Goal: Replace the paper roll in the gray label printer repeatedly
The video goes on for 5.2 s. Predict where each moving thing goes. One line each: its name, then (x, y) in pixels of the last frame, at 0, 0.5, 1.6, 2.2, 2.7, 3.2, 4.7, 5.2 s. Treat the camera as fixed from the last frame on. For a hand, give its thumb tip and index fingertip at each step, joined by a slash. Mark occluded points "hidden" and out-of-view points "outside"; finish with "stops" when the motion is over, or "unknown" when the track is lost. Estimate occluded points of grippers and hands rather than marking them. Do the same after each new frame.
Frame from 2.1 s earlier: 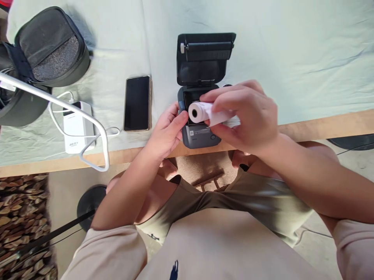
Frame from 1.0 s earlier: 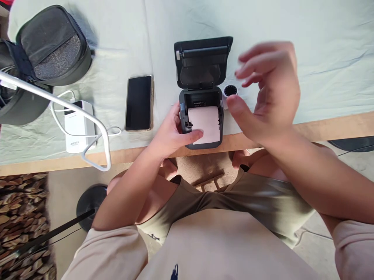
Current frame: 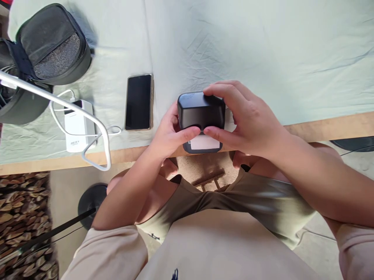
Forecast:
thick white paper roll with small core: hidden hidden hidden (209, 118) (219, 115) (284, 65) (263, 74) (263, 74)
thin white paper roll with wide black core: (230, 94) (230, 94) (230, 94) (230, 94) (230, 94) (230, 94) (259, 114) (271, 71)
left hand: (199, 129)/(195, 103) (188, 115)/(194, 106) (186, 115)/(190, 107) (201, 126)/(204, 108) (201, 126)/(202, 111) (201, 121)/(199, 109) (197, 116)/(194, 103) (199, 113)/(196, 100)
right hand: (207, 128)/(196, 100) (207, 127)/(198, 97) (213, 127)/(208, 93) (219, 115)/(212, 109) (228, 120)/(210, 99) (258, 85)/(271, 66) (246, 121)/(235, 96) (255, 95)/(258, 46)

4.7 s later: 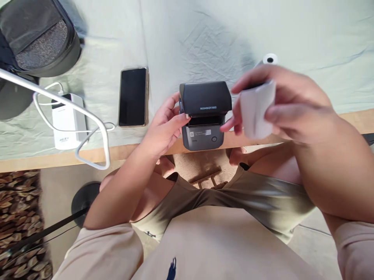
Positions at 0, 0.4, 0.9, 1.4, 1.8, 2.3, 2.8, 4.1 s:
thin white paper roll with wide black core: (257, 110) (270, 66) (262, 63) (261, 79) (213, 105) (201, 117) (205, 121) hidden
left hand: (194, 113)/(190, 99) (196, 109)/(192, 96) (197, 112)/(196, 99) (197, 111)/(198, 100) (195, 113)/(197, 98) (200, 121)/(198, 101) (205, 143)/(187, 88) (188, 119)/(187, 88)
right hand: (244, 118)/(233, 91) (253, 90)/(258, 38) (254, 68)/(250, 32) (234, 97)/(242, 49) (221, 107)/(212, 104) (201, 138)/(208, 132) (234, 98)/(243, 36) (213, 125)/(202, 87)

